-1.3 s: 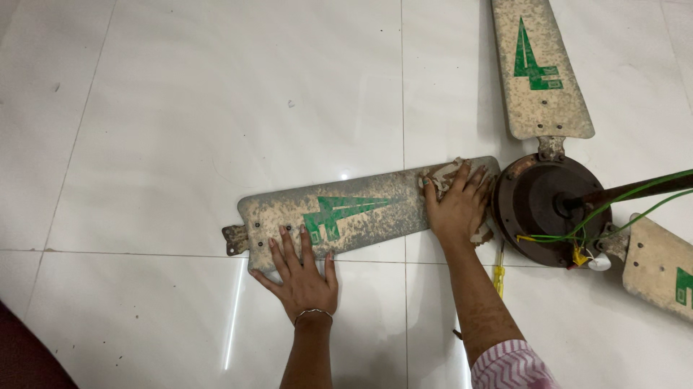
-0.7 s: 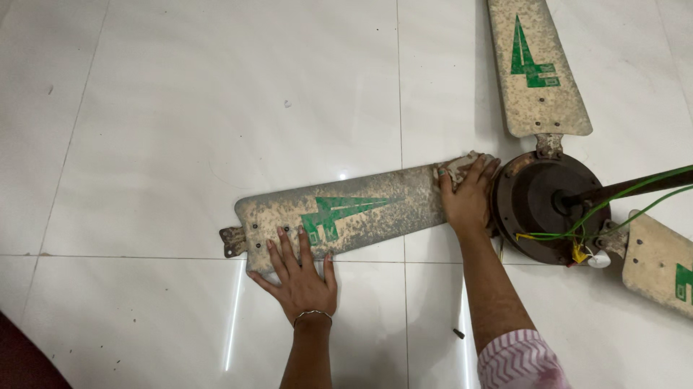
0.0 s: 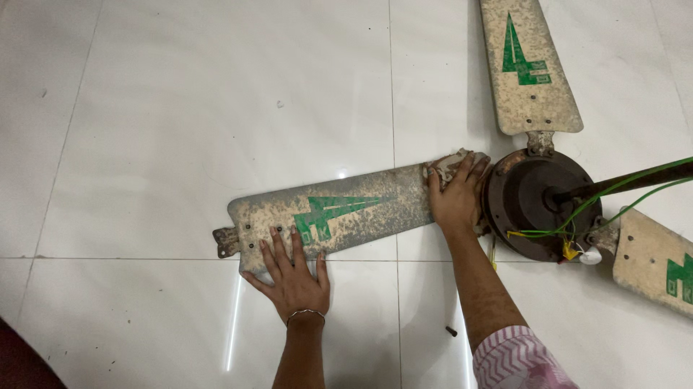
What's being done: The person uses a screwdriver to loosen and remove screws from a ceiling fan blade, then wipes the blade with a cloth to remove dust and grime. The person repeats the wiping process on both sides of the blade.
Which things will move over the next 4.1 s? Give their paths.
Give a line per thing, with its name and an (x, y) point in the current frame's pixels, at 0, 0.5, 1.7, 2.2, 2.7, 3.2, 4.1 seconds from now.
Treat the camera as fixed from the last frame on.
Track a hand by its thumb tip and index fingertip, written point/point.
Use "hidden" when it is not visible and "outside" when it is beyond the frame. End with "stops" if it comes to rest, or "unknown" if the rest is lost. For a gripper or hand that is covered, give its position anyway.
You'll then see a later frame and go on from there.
dirty beige and brown cloth: (455, 179) (454, 179) (428, 183) (416, 197) (461, 169) (401, 203) (460, 178)
right hand: (432, 172)/(475, 153) (433, 172)/(474, 152) (403, 190)/(429, 155) (387, 190)/(421, 164) (440, 159)/(482, 149) (377, 213)/(389, 179) (437, 176)/(466, 156)

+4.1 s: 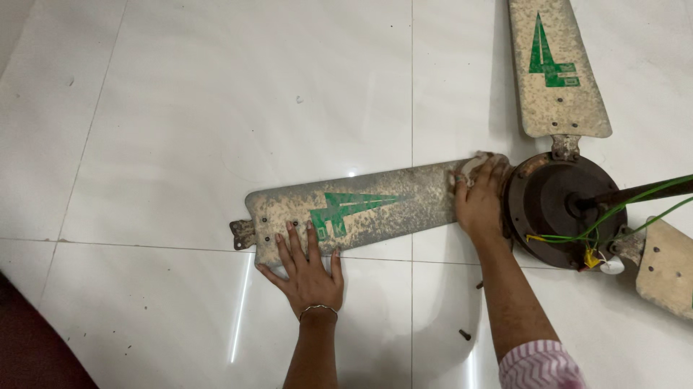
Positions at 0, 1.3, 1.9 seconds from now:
dirty beige and brown cloth: (480, 179) (390, 208) (424, 162)
right hand: (456, 177)/(487, 158) (371, 204)/(387, 178) (416, 159)/(421, 139)

